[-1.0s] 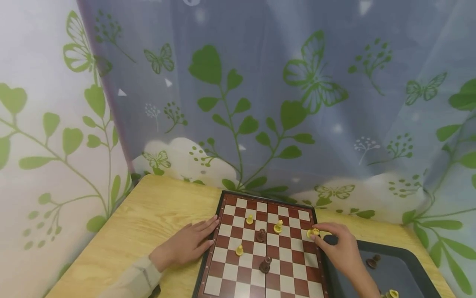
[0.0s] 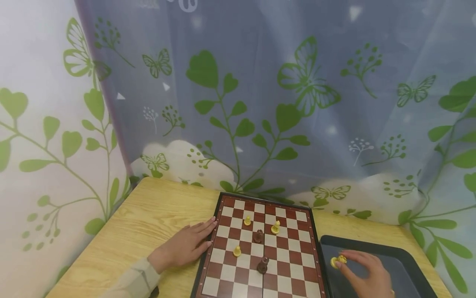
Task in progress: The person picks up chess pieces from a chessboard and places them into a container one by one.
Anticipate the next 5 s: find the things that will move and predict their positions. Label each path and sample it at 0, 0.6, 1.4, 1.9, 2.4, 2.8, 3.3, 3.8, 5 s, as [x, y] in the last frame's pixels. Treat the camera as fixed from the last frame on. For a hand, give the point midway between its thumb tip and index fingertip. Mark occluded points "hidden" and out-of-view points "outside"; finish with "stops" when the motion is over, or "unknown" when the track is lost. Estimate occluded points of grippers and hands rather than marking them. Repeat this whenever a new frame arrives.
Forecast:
yellow chess piece: [338, 262] [348, 271] [359, 278] [368, 280] [369, 278] [363, 286] hidden hidden hidden
right hand: [332, 252] [341, 258] [355, 265] [365, 265] [362, 263] [367, 265] [366, 267] [365, 262] [324, 257]

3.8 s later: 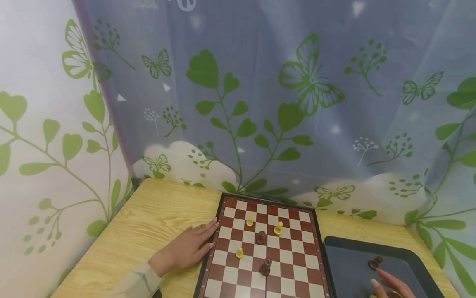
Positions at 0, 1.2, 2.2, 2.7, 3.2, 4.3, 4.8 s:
dark brown chess piece: [266, 267] [266, 267] [266, 267] [266, 267] [277, 262] [359, 276] [382, 273]
right hand: [371, 264] [328, 259] [262, 258] [263, 259] [276, 252] [353, 261] [378, 258]

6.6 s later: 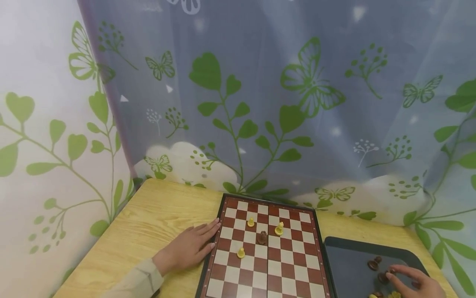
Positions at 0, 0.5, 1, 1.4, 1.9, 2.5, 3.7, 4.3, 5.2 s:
dark brown chess piece: [385, 276] [384, 286] stops

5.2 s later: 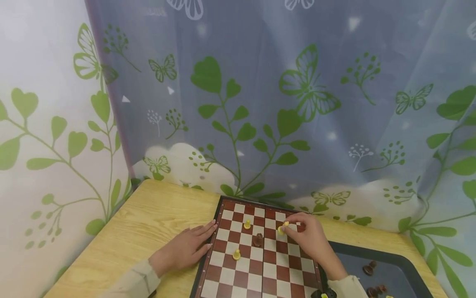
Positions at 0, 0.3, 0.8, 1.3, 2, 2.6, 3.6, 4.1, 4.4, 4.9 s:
tall yellow chess piece: [283, 228] [291, 231] [300, 238] [317, 254] [338, 274] [346, 279] [366, 278] [366, 283] [366, 286] [364, 287]
right hand: [279, 222] [287, 224] [295, 229] [311, 241] [331, 260] [340, 264] [361, 262] unknown

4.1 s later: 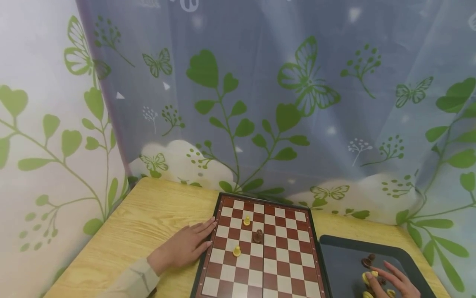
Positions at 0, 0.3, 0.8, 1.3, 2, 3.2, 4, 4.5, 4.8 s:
tall yellow chess piece: [366, 277] [366, 279] [364, 280] [365, 279] [364, 280] [353, 292] stops

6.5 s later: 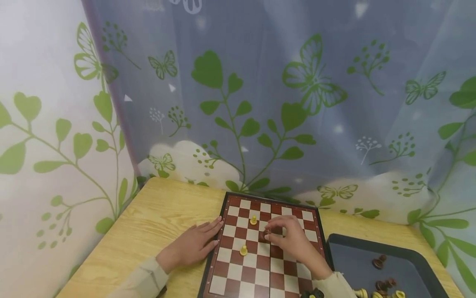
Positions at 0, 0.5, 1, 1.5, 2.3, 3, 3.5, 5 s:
dark brown chess piece: [264, 235] [270, 237] [276, 238] [288, 238] [307, 244] [331, 257] [351, 272] [367, 281]
right hand: [263, 228] [267, 231] [275, 231] [286, 230] [302, 234] [326, 244] [348, 256] [365, 264]

